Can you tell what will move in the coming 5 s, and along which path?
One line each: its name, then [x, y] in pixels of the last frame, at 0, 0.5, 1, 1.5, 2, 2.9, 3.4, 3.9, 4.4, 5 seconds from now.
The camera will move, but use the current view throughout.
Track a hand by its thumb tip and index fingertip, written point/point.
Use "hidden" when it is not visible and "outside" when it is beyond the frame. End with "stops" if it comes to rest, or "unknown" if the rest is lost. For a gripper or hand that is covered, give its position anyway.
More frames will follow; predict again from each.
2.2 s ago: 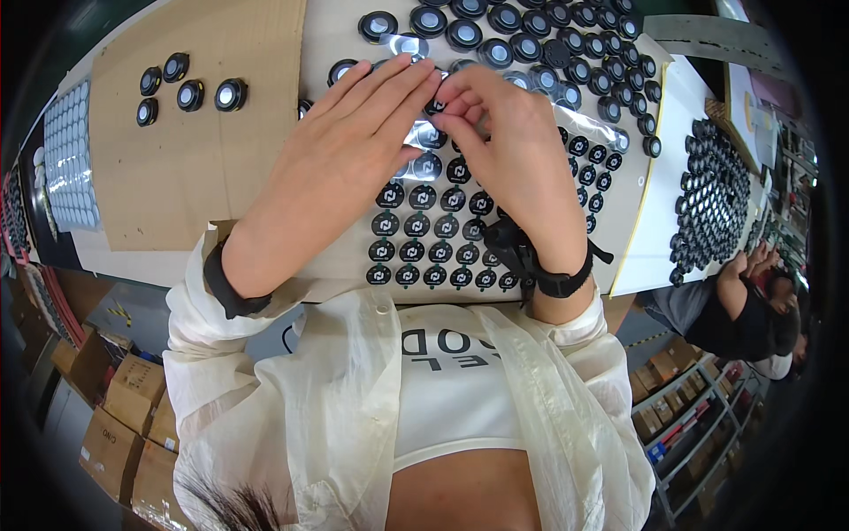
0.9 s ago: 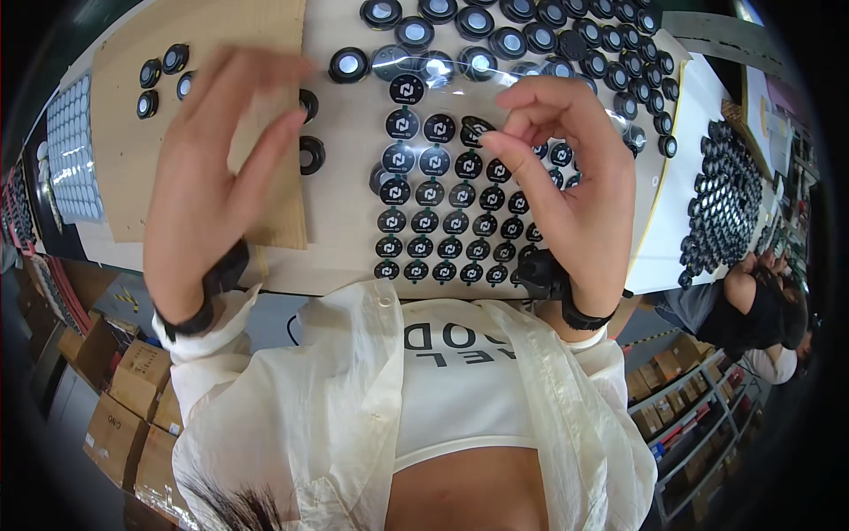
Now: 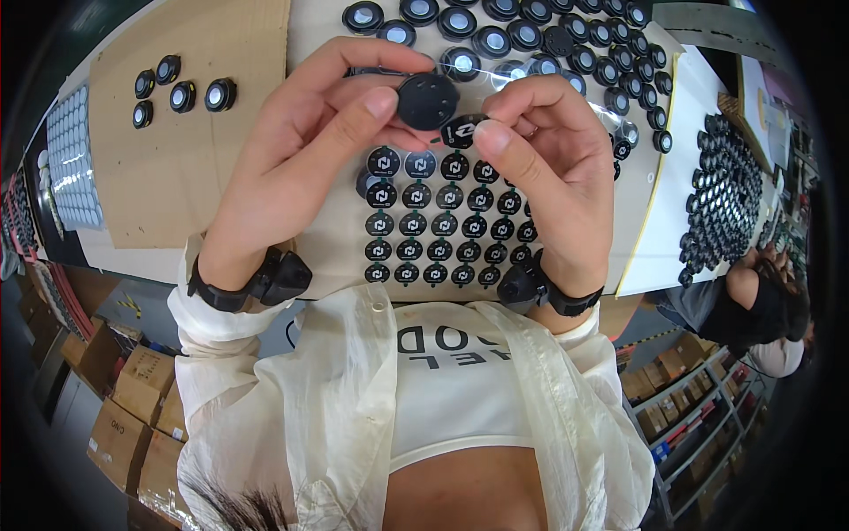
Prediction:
black round disc: [427, 101] [452, 103] [453, 105] [458, 103] [455, 100] [435, 98] [225, 124] [220, 122] stops
black round disc: [290, 109] [290, 109] [290, 109] [290, 109] [290, 109] [290, 109] [290, 109] [313, 92] [335, 76] [343, 75]
round black logo sticker: [463, 130] [463, 106] [463, 104] [467, 101] [462, 100] hidden hidden hidden hidden hidden
left hand: [393, 103]/[423, 60] [433, 142]/[445, 66] [436, 144]/[441, 69] [436, 137]/[444, 67] [434, 134]/[441, 64] [417, 120]/[429, 58] [236, 139]/[236, 101] [286, 128]/[300, 83] [330, 104]/[383, 52] [323, 113]/[394, 52]
right hand: [479, 141]/[490, 107] [477, 118]/[493, 106] [474, 112]/[491, 107] [486, 108]/[495, 99] [478, 108]/[489, 101] [449, 117]/[451, 101] [441, 134]/[437, 102] [422, 149]/[429, 106] [417, 99]/[414, 65] [413, 94]/[416, 80]

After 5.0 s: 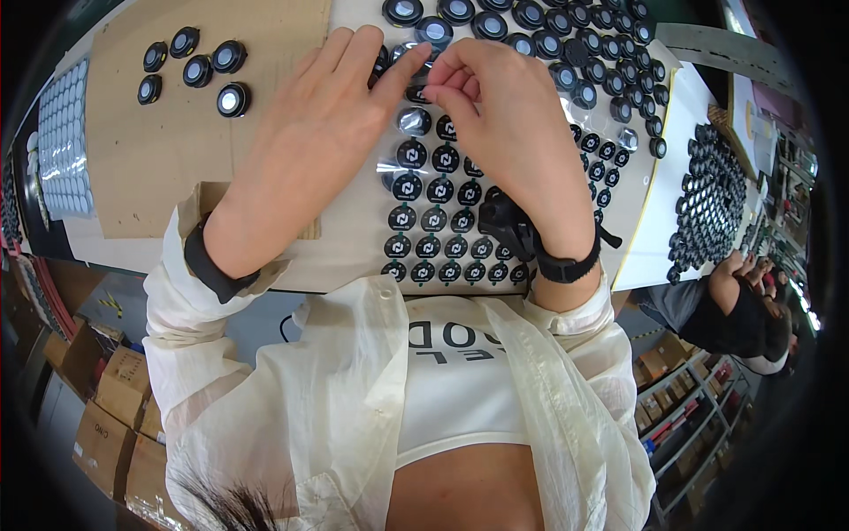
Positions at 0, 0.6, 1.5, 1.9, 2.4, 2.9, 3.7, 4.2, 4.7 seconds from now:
black round disc: [375, 65] [410, 80] [468, 84] [467, 81] [469, 77] [472, 75] [473, 75] [472, 77] [440, 77]
round black logo sticker: [421, 93] [494, 115] [489, 85] [484, 83] [482, 79] [487, 79] [488, 78] [482, 79] hidden
left hand: [347, 102]/[425, 48] [391, 110]/[415, 29] [451, 117]/[452, 44] [449, 114]/[451, 42] [452, 109]/[457, 44] [455, 104]/[454, 37] [456, 103]/[455, 37] [456, 107]/[457, 44] [444, 96]/[443, 38]
right hand: [438, 91]/[442, 77] [504, 137]/[517, 104] [500, 100]/[505, 80] [491, 98]/[500, 81] [490, 95]/[496, 79] [495, 96]/[503, 76] [498, 94]/[505, 75] [490, 92]/[497, 74] [471, 95]/[461, 78]

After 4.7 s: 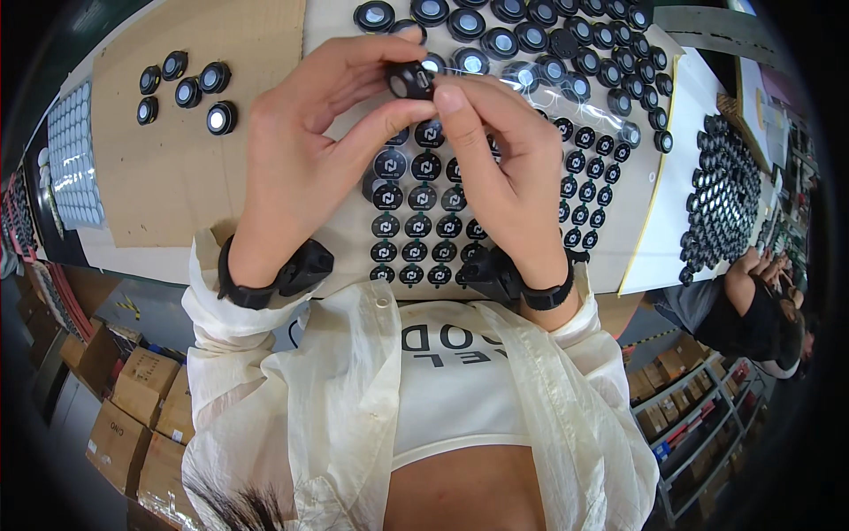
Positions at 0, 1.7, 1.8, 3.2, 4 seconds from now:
black round disc: [411, 82] [247, 70] stops
black round disc: hidden [362, 140] [361, 141] [344, 82] [443, 104]
round black logo sticker: hidden [395, 145] [395, 145] [452, 136] [460, 113]
clear sheet of black stickers: [482, 199] [483, 209] [482, 209] [492, 213] [492, 213]
left hand: [413, 102]/[409, 43] [346, 152]/[369, 118] [346, 152]/[370, 117] [330, 129]/[348, 52] [430, 144]/[434, 48]
right hand: [441, 99]/[432, 82] [403, 142]/[404, 121] [403, 141]/[404, 120] [460, 150]/[465, 117] [477, 123]/[481, 101]

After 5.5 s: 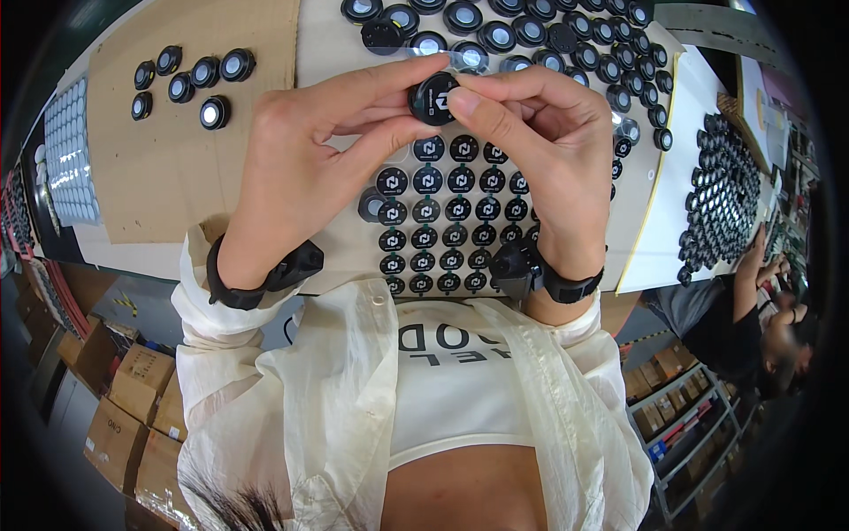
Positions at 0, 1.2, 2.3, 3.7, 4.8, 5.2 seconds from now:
black round disc: [434, 98] [233, 145] stops
black round disc: [374, 206] [374, 206] [373, 133] [403, 118] [441, 105] [440, 105]
round black logo sticker: [427, 146] [427, 146] [421, 155] [459, 134] [452, 106] [446, 106]
left hand: [407, 130]/[433, 59] [360, 237]/[354, 180] [366, 158]/[412, 110] [398, 155]/[408, 75] [416, 141]/[430, 60] [417, 141]/[432, 65]
right hand: [455, 99]/[455, 85] [440, 155]/[436, 122] [442, 148]/[440, 125] [475, 142]/[481, 105] [468, 118]/[469, 94] [462, 118]/[467, 98]

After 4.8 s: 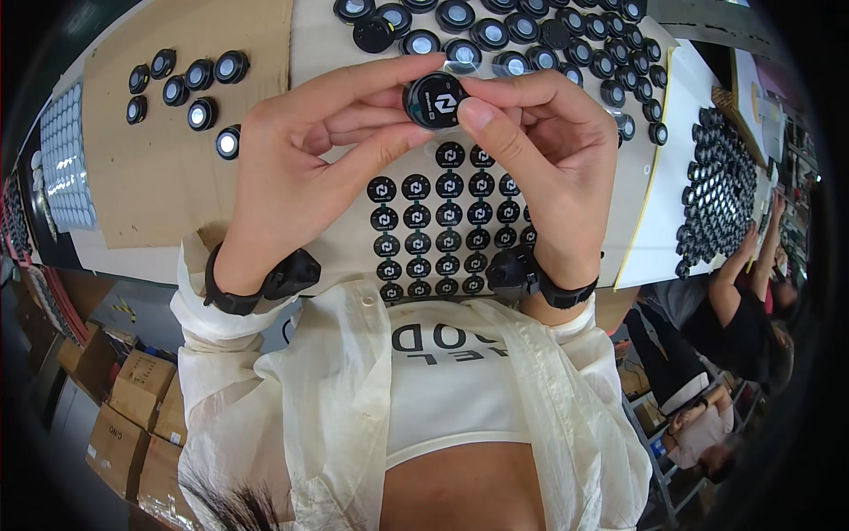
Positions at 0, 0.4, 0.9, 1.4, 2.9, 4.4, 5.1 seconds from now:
black round disc: [432, 101] [431, 101] [393, 89] [220, 91] hidden [194, 97] [194, 97]
black round disc: [373, 35] [373, 35] [373, 35] [373, 35] [363, 34] [487, 98] [492, 98]
round black logo sticker: hidden hidden hidden [520, 127] [463, 125] [498, 102] [487, 100]
left hand: [409, 138]/[422, 58] [410, 139]/[424, 63] [385, 117]/[400, 62] [219, 102]/[226, 64] [353, 54]/[378, 9] [469, 140]/[487, 58] [463, 132]/[471, 59]
right hand: [460, 114]/[461, 90] [454, 114]/[459, 94] [433, 137]/[413, 99] [537, 122]/[533, 93] [482, 137]/[490, 113] [518, 114]/[525, 86] [506, 111]/[516, 87]

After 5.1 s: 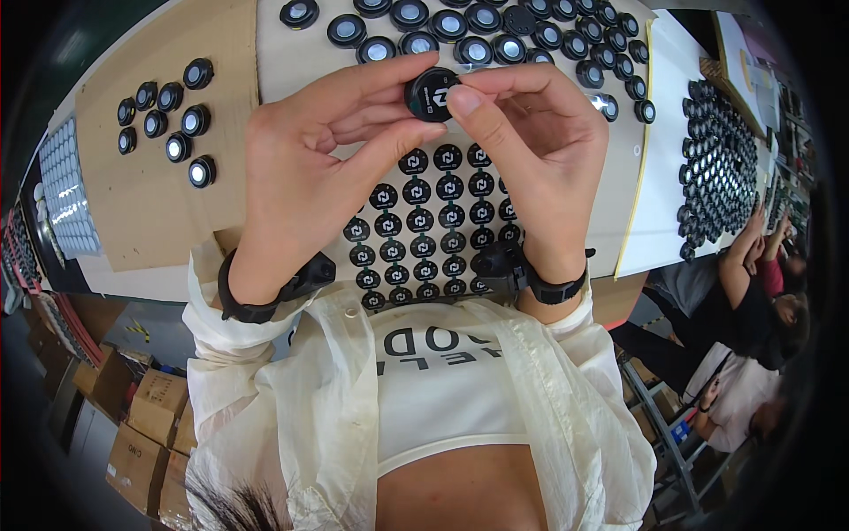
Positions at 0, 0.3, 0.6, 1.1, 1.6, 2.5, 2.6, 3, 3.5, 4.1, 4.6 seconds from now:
black round disc: [432, 94] [426, 99] [375, 72] [266, 84] [191, 104] stops
black round disc: [300, 12] [300, 12] [300, 12] [300, 12] [324, 55] [451, 144] [463, 154] [429, 117] [433, 113] [433, 113] [362, 99]
round black logo sticker: hidden hidden hidden hidden hidden [494, 159] [525, 156] [473, 123] [445, 113] [441, 113] hidden
clear sheet of black stickers: [451, 215] [451, 215] [451, 215] [451, 215] [451, 215] [425, 223] stops
left hand: [419, 133]/[418, 58] [419, 130]/[424, 64] [381, 110]/[379, 45] [207, 108]/[213, 66] [325, 68]/[323, 32] [430, 153]/[452, 120] [432, 165]/[463, 123] [404, 145]/[426, 74] [418, 148]/[439, 68] [412, 149]/[437, 66] [361, 123]/[372, 51]
right hand: [456, 106]/[466, 80] [448, 111]/[455, 97] [436, 120]/[413, 84] [484, 115]/[469, 79] [526, 120]/[521, 93] [516, 159]/[519, 151] [543, 154]/[556, 146] [484, 140]/[489, 102] [468, 126]/[467, 101] [459, 124]/[460, 102] [443, 125]/[422, 95]

